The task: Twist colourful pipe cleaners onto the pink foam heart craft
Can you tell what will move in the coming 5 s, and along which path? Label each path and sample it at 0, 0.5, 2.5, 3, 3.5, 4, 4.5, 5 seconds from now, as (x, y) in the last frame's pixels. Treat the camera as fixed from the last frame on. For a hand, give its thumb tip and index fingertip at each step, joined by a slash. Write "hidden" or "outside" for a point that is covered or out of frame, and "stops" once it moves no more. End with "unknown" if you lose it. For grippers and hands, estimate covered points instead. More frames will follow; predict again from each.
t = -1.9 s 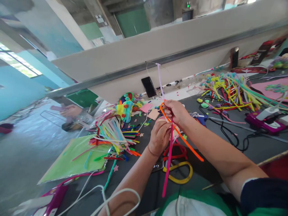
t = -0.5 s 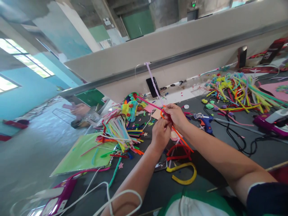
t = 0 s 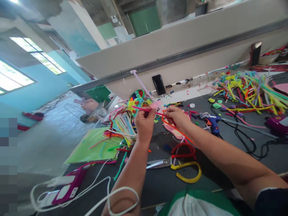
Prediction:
wire hoop with lavender, orange and magenta pipe cleaners: (149, 97) (141, 102) (166, 91) (171, 86) (161, 93) (155, 91) (149, 89) (152, 92)
right hand: (163, 113)/(168, 114) (159, 119)/(162, 120) (170, 104)/(173, 106) (172, 102)/(175, 102) (165, 109)/(169, 111) (164, 110)/(167, 112) (164, 109)/(165, 111) (161, 111)/(164, 113)

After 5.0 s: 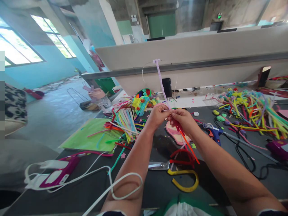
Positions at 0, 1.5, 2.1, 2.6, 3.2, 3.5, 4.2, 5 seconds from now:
wire hoop with lavender, orange and magenta pipe cleaners: (164, 94) (158, 93) (168, 92) (164, 93) (165, 93) (173, 87) (161, 88) (160, 92)
left hand: (173, 110)/(169, 114) (173, 110)/(170, 113) (175, 111)/(172, 111) (175, 113)/(170, 115) (181, 113)/(181, 116) (173, 112)/(171, 112) (175, 109)/(173, 111) (178, 114)/(173, 115)
right hand: (170, 114)/(172, 116) (172, 116)/(173, 118) (173, 113)/(175, 115) (174, 111)/(174, 114) (175, 115)/(175, 118) (177, 111)/(176, 112) (174, 111)/(175, 115) (177, 114)/(178, 115)

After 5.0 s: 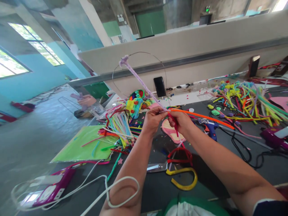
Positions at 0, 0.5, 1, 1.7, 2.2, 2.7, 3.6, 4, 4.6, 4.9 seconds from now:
wire hoop with lavender, orange and magenta pipe cleaners: (149, 92) (147, 92) (150, 92) (158, 90) (148, 89) (164, 91) (171, 92) (168, 93) (176, 88) (174, 91)
left hand: (170, 113)/(165, 114) (164, 109)/(160, 110) (166, 111)/(167, 108) (166, 110)/(165, 108) (166, 109)/(163, 109) (173, 114)/(171, 114) (172, 113)/(171, 114) (173, 114)/(170, 117) (173, 113)/(172, 114) (172, 114)/(172, 115)
right hand: (169, 113)/(170, 114) (166, 111)/(165, 119) (166, 112)/(169, 114) (167, 110)/(168, 112) (166, 111)/(165, 113) (169, 112)/(171, 111) (170, 109)/(173, 111) (171, 112)/(172, 112) (172, 112)/(174, 111) (173, 111)/(175, 112)

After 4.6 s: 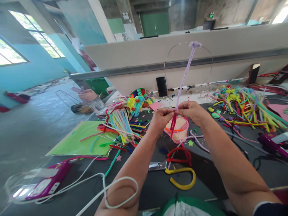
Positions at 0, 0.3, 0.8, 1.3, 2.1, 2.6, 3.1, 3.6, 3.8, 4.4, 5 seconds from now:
wire hoop with lavender, orange and magenta pipe cleaners: (181, 89) (177, 91) (177, 93) (166, 95) (145, 88) (145, 90) (147, 92) (151, 87) (148, 89) (156, 92) (149, 93)
left hand: (176, 113)/(175, 114) (175, 114)/(174, 115) (175, 114)/(176, 117) (178, 119)/(176, 115) (167, 107)/(165, 106) (170, 108)/(166, 108) (171, 110)/(166, 110) (169, 107)/(169, 108) (172, 109)/(168, 111) (169, 109)/(165, 111) (169, 108)/(166, 111)
right hand: (175, 112)/(177, 111) (176, 111)/(177, 112) (176, 110)/(177, 112) (172, 118)/(175, 120) (167, 116)/(168, 110) (171, 110)/(171, 112) (171, 111)/(171, 115) (173, 108)/(173, 111) (172, 108)/(172, 111) (171, 110)/(169, 116) (172, 113)/(171, 111)

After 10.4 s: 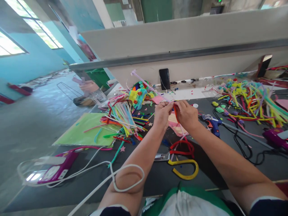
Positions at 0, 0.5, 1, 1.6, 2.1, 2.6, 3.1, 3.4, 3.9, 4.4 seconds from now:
wire hoop with lavender, orange and magenta pipe cleaners: (153, 91) (151, 90) (157, 87) (164, 83) (163, 84) (159, 79) (170, 76) (169, 77) (172, 75) (172, 74)
left hand: (175, 102)/(171, 108) (175, 101)/(169, 108) (177, 104)/(171, 108) (175, 103)/(172, 104) (176, 106)/(172, 107) (173, 99)/(170, 100) (180, 98)/(176, 99) (180, 98)/(176, 99) (174, 94)/(175, 92) (176, 95)/(176, 99)
right hand: (176, 106)/(175, 105) (176, 105)/(175, 106) (177, 108)/(177, 108) (174, 106)/(174, 107) (174, 110)/(175, 109) (178, 102)/(176, 103) (179, 102)/(178, 104) (177, 102)/(179, 104) (180, 100)/(181, 96) (179, 99)/(181, 98)

